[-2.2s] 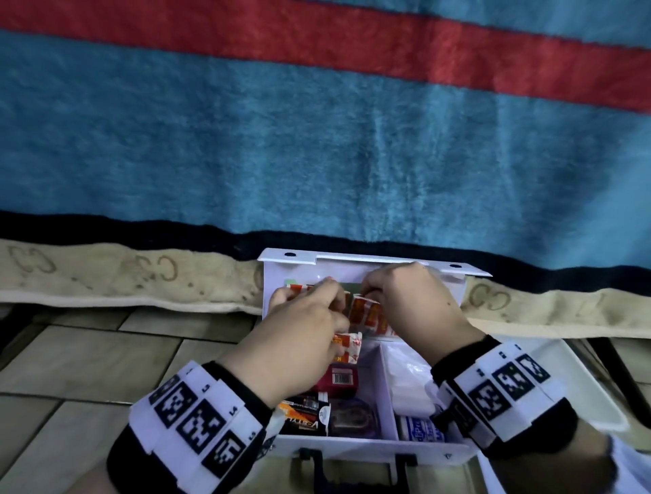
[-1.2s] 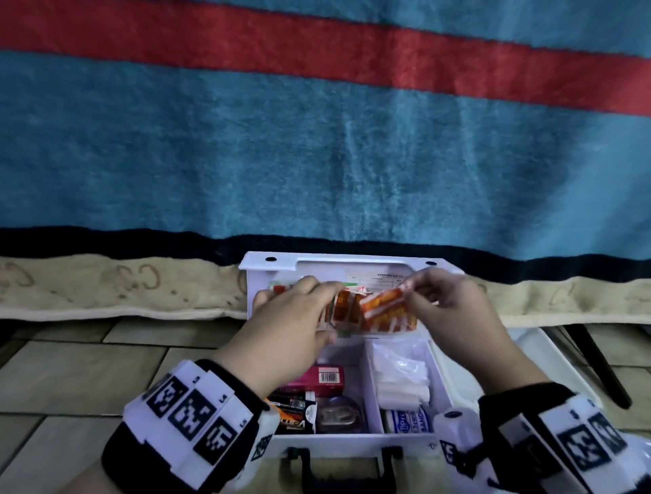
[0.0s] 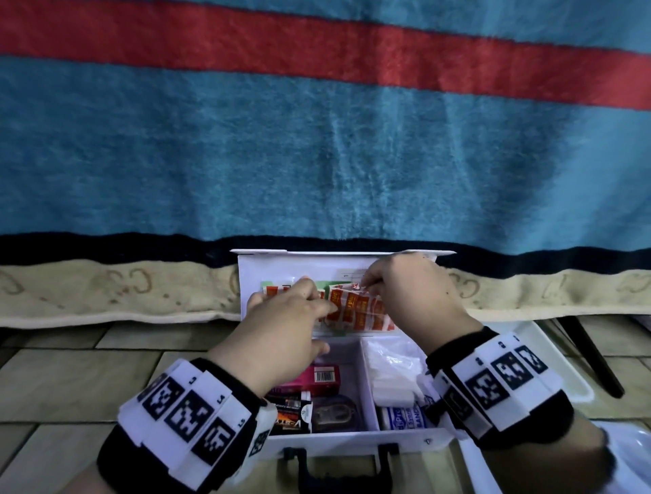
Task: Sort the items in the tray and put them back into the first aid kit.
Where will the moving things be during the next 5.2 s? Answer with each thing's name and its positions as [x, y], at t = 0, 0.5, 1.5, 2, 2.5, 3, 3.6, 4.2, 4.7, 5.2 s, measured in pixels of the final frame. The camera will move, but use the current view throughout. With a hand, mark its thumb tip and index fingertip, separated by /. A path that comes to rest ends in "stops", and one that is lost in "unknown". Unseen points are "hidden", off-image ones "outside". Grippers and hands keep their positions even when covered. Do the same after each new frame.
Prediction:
orange adhesive bandage: hidden hidden outside outside outside outside outside [586, 449] [417, 353] [397, 269]
left hand: [335, 339]/[345, 297] [338, 340]/[344, 296] [464, 390]/[457, 369] [445, 424]/[449, 437] [456, 429]/[466, 455] [443, 429]/[440, 427] [459, 431]/[453, 428] [473, 458]/[463, 448] [371, 335]/[359, 276] [344, 340]/[348, 282]
right hand: [381, 285]/[358, 281] [387, 292]/[358, 288] [617, 473]/[607, 460] outside outside/[565, 481] outside outside [544, 425]/[554, 467] [425, 338]/[415, 338] [410, 263]/[397, 257]

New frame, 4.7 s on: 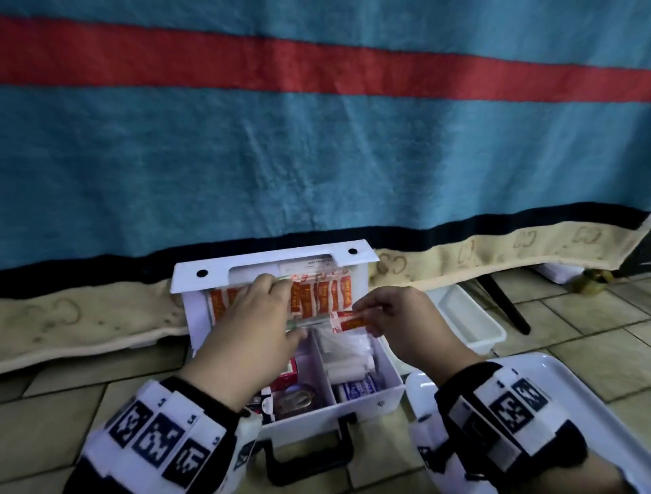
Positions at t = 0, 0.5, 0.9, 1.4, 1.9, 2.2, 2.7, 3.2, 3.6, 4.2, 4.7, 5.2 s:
orange adhesive bandage: [348, 322] [324, 253] [327, 267] [321, 267] [314, 273] [314, 274] hidden hidden hidden hidden hidden hidden
orange adhesive bandage: [501, 402] [501, 402] [501, 402] [501, 402] [501, 402] [501, 402] [501, 402] [501, 402] [496, 406] [507, 402] [394, 322] [309, 242]
left hand: [314, 318]/[297, 268] [291, 329]/[289, 275] [288, 327]/[287, 271] [285, 329]/[282, 263] [286, 329]/[282, 263] [287, 329]/[281, 262] [289, 315]/[280, 251] [393, 397]/[385, 391] [393, 401]/[370, 407] [396, 407]/[389, 391] [305, 340]/[303, 305] [300, 314]/[289, 261]
right hand: [364, 312]/[355, 314] [342, 249]/[329, 245] [341, 268]/[326, 269] [346, 266]/[321, 265] [318, 276]/[322, 274] [328, 280]/[326, 282] [340, 273]/[333, 257] [517, 393]/[515, 383] [483, 406]/[494, 392] [503, 381]/[499, 385] [400, 320]/[395, 318] [315, 242]/[311, 241]

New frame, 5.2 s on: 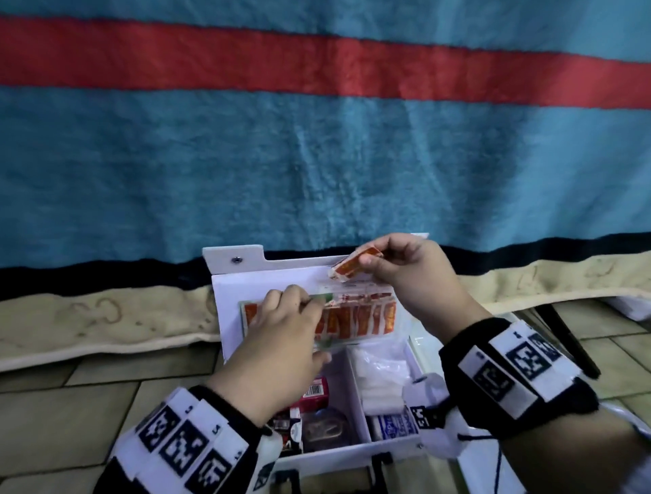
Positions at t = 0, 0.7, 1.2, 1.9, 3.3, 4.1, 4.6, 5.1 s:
orange adhesive bandage: [356, 263] [328, 302] [324, 304] hidden hidden hidden hidden hidden
white alcohol pad packet: hidden hidden hidden hidden hidden outside [380, 330] [333, 295]
white alcohol pad packet: hidden hidden hidden hidden hidden [510, 423] [302, 375] [303, 385]
left hand: [339, 337]/[330, 278] [313, 333]/[325, 296] [315, 330]/[326, 290] [328, 325]/[328, 278] [572, 478]/[565, 476] [495, 398]/[507, 403] [289, 357]/[308, 353] [288, 360]/[314, 356]
right hand: [360, 260]/[356, 259] [333, 295]/[313, 293] [338, 295]/[317, 296] [405, 279]/[393, 273] outside outside [390, 316]/[399, 338] [341, 276]/[331, 274]

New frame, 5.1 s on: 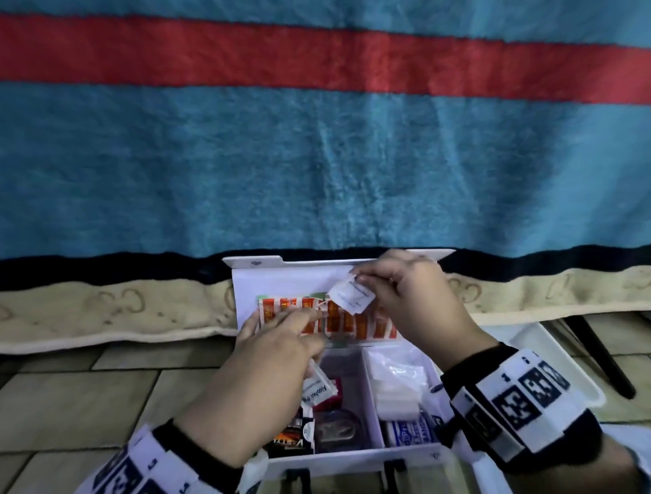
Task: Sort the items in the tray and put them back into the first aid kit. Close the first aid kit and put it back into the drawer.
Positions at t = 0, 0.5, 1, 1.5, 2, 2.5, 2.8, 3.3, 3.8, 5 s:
white first aid kit: [341, 367] [341, 367] [341, 367] [341, 367] [341, 367] [341, 367] [341, 367] [341, 367] [341, 367] [339, 424]
white alcohol pad packet: [351, 295] [343, 298] [345, 309] [342, 324] [347, 321] [347, 321] [347, 321] [347, 321] [347, 321] hidden
white alcohol pad packet: [317, 385] [318, 384] [319, 381] [320, 378] [330, 353] [374, 298] [369, 298] [376, 313] [377, 320] hidden
left hand: [303, 359]/[329, 357] [310, 354]/[320, 361] [316, 346]/[322, 356] [318, 347]/[322, 357] [326, 330]/[325, 331] [328, 358]/[340, 302] [329, 360]/[341, 306] [332, 350]/[342, 296] [324, 331]/[330, 280] outside/[291, 451]
right hand: [359, 277]/[350, 274] [342, 281]/[334, 283] [345, 285]/[338, 288] [354, 318]/[350, 316] [352, 339]/[350, 323] [387, 295]/[397, 303] [379, 286]/[370, 285] [396, 297]/[377, 299] [402, 305]/[383, 308] outside/[430, 436]

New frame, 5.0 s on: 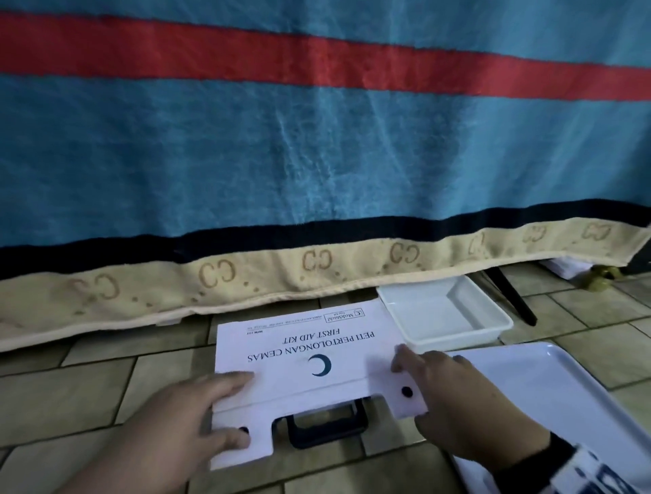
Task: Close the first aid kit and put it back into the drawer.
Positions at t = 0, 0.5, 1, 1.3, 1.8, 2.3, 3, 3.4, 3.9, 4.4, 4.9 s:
white plastic container: [442, 311] [442, 311] [442, 311] [442, 311] [465, 297] [478, 311] [460, 319] [460, 317] [456, 318] [459, 315] [466, 313]
clear plastic lid: hidden hidden hidden hidden [504, 306] [580, 295] [466, 311] [466, 310] [458, 312] [459, 310] [465, 308]
left hand: [267, 480]/[276, 382] [260, 412]/[273, 363] [317, 396]/[306, 356] [498, 342]/[480, 331] [481, 307]/[488, 298] [500, 332]/[503, 336] [428, 305]/[431, 296] [434, 314]/[414, 294] [418, 317]/[399, 289] [418, 323]/[398, 290] [419, 314]/[397, 284]
right hand: [420, 407]/[386, 361] [394, 387]/[392, 366] [417, 382]/[393, 350] [531, 325]/[508, 324] [532, 348]/[529, 333] [630, 255]/[624, 259] [478, 285]/[483, 283] [481, 279]/[486, 278] [476, 285]/[483, 278] [486, 295]/[481, 280] [505, 293]/[495, 276]

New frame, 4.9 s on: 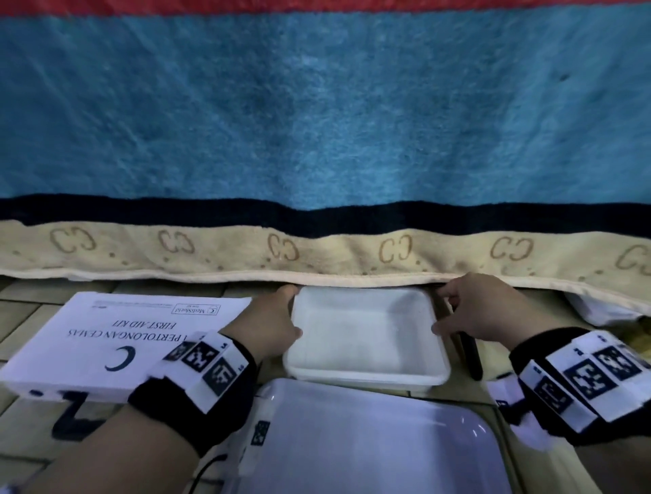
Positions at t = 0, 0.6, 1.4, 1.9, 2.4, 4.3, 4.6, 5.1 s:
white first aid kit: [122, 348] [122, 348] [122, 348] [122, 348] [122, 348] outside outside outside
left hand: [300, 327]/[298, 284] [152, 478]/[142, 460] outside outside outside/[80, 484] outside outside outside
right hand: [431, 326]/[437, 299] [445, 473]/[457, 417] outside outside outside outside outside outside

